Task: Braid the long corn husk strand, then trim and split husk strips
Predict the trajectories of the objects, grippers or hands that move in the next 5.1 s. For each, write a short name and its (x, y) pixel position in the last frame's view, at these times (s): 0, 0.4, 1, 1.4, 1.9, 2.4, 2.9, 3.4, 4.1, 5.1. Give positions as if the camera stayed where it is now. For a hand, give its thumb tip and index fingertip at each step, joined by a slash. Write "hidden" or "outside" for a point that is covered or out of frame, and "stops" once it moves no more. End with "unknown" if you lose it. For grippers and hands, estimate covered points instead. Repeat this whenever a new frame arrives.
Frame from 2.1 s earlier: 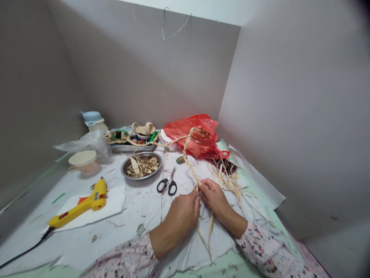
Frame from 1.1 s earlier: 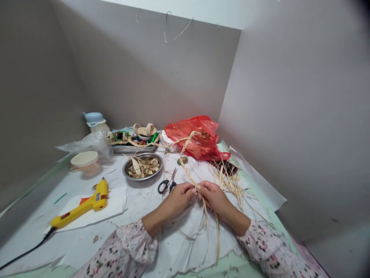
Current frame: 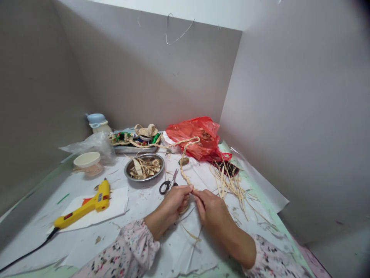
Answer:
long braided corn husk strand: (182, 159) (186, 159) (186, 159) (187, 159) (185, 160) (184, 159) (182, 159) (183, 159) (186, 160) (192, 160)
thin corn husk strip: hidden hidden hidden (226, 187) (226, 181) (228, 235) (202, 231) (199, 231) (187, 226) hidden
left hand: (195, 186)/(188, 195) (196, 185)/(194, 195) (197, 188)/(195, 195) (198, 188)/(197, 195) (197, 191)/(198, 196) (199, 189)/(197, 196) (199, 188)/(196, 195) (198, 188)/(196, 196) (200, 189)/(196, 198) (195, 194)/(195, 202)
right hand: (198, 198)/(190, 195) (200, 210)/(189, 196) (203, 191)/(201, 192) (225, 196)/(217, 197) (228, 170)/(222, 167) (205, 183)/(204, 182) (199, 193)/(198, 189) (197, 193)/(196, 189) (202, 186)/(196, 190) (201, 193)/(200, 197)

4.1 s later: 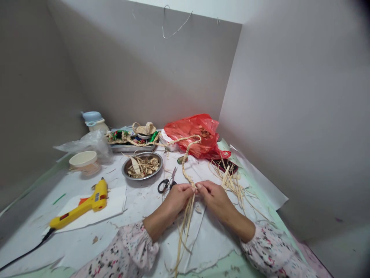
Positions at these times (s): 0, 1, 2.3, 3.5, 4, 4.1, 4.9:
left hand: (199, 188)/(194, 196) (194, 193)/(194, 200) (189, 178)/(190, 186) (195, 186)/(193, 196) (196, 185)/(190, 196) (194, 184)/(194, 192) (191, 182)/(193, 188)
right hand: (201, 185)/(195, 189) (200, 191)/(198, 196) (202, 183)/(203, 188) (199, 190)/(194, 195) (195, 202)/(189, 197) (193, 204)/(189, 204) (223, 192)/(219, 195)

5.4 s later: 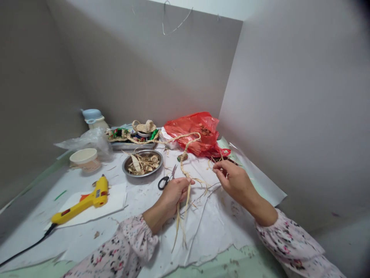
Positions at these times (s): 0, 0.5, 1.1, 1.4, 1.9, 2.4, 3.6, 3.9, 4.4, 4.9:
flat corn husk strip: (223, 174) (225, 213) (204, 206) (205, 221) (209, 223) (201, 225) (235, 214) (208, 219) (202, 220) (202, 220)
left hand: (191, 179)/(194, 185) (194, 180)/(196, 184) (196, 181)/(197, 186) (196, 181)/(195, 189) (199, 181)/(196, 191) (200, 181)/(196, 192) (192, 179)/(194, 183) (193, 178)/(189, 187) stops
right hand: (217, 171)/(214, 171) (202, 182)/(198, 177) (207, 171)/(207, 167) (198, 182)/(196, 178) (195, 187)/(193, 179) (199, 182)/(197, 180) (204, 179)/(200, 168) (198, 193)/(192, 179) stops

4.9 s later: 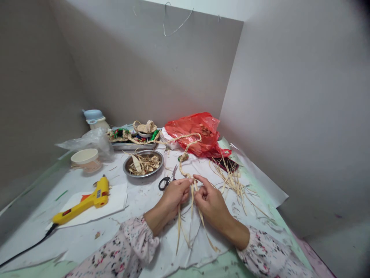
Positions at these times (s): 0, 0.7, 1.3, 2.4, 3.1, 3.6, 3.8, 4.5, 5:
long braided corn husk strand: (182, 158) (181, 158) (185, 156) (186, 157) (193, 155) (190, 156) (192, 156) (186, 157) (182, 158)
left hand: (195, 179)/(189, 189) (195, 180)/(190, 188) (198, 183)/(197, 189) (198, 188)/(196, 197) (199, 193)/(200, 199) (204, 198)/(203, 207) (194, 180)/(193, 194) (200, 186)/(197, 197) (194, 183)/(193, 194)
right hand: (198, 195)/(193, 178) (193, 195)/(192, 179) (205, 179)/(198, 175) (198, 187)/(193, 189) (201, 181)/(201, 186) (207, 177)/(207, 183) (210, 175)/(213, 182) (198, 186)/(196, 189) (199, 184)/(198, 192)

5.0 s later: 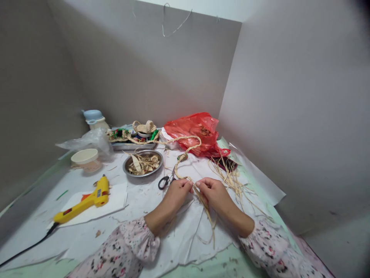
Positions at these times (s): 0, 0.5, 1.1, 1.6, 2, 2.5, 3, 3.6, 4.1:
narrow corn husk strip: hidden hidden (223, 171) (209, 170) (201, 211) (202, 210) hidden hidden hidden
thin corn husk strip: hidden hidden hidden hidden hidden hidden (225, 180) (225, 215) (223, 214)
left hand: (193, 183)/(192, 193) (193, 179)/(190, 189) (191, 178)/(191, 186) (192, 181)/(195, 184) (194, 179)/(188, 189) (196, 181)/(192, 190) (188, 173)/(189, 179) (197, 183)/(196, 191) (200, 187)/(197, 193)
right hand: (197, 183)/(197, 191) (192, 197)/(189, 198) (224, 187)/(220, 189) (211, 175)/(207, 172) (197, 182)/(194, 178) (196, 183)/(193, 182) (225, 172)/(219, 168) (197, 182)/(192, 185) (197, 187)/(196, 187)

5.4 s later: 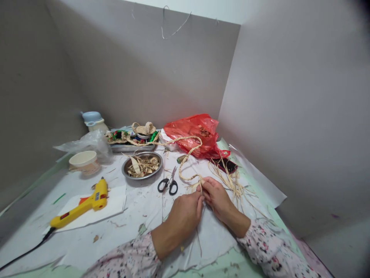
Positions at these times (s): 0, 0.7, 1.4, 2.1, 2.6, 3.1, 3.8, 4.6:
left hand: (202, 199)/(204, 206) (196, 186)/(197, 192) (197, 185)/(196, 195) (193, 182)/(192, 192) (198, 184)/(197, 193) (197, 190)/(197, 198) (201, 200)/(202, 198) (198, 187)/(199, 196)
right hand: (201, 181)/(200, 188) (198, 184)/(199, 190) (199, 185)/(197, 191) (198, 204)/(190, 193) (200, 183)/(197, 191) (197, 188)/(196, 193) (200, 181)/(200, 187) (199, 183)/(201, 190)

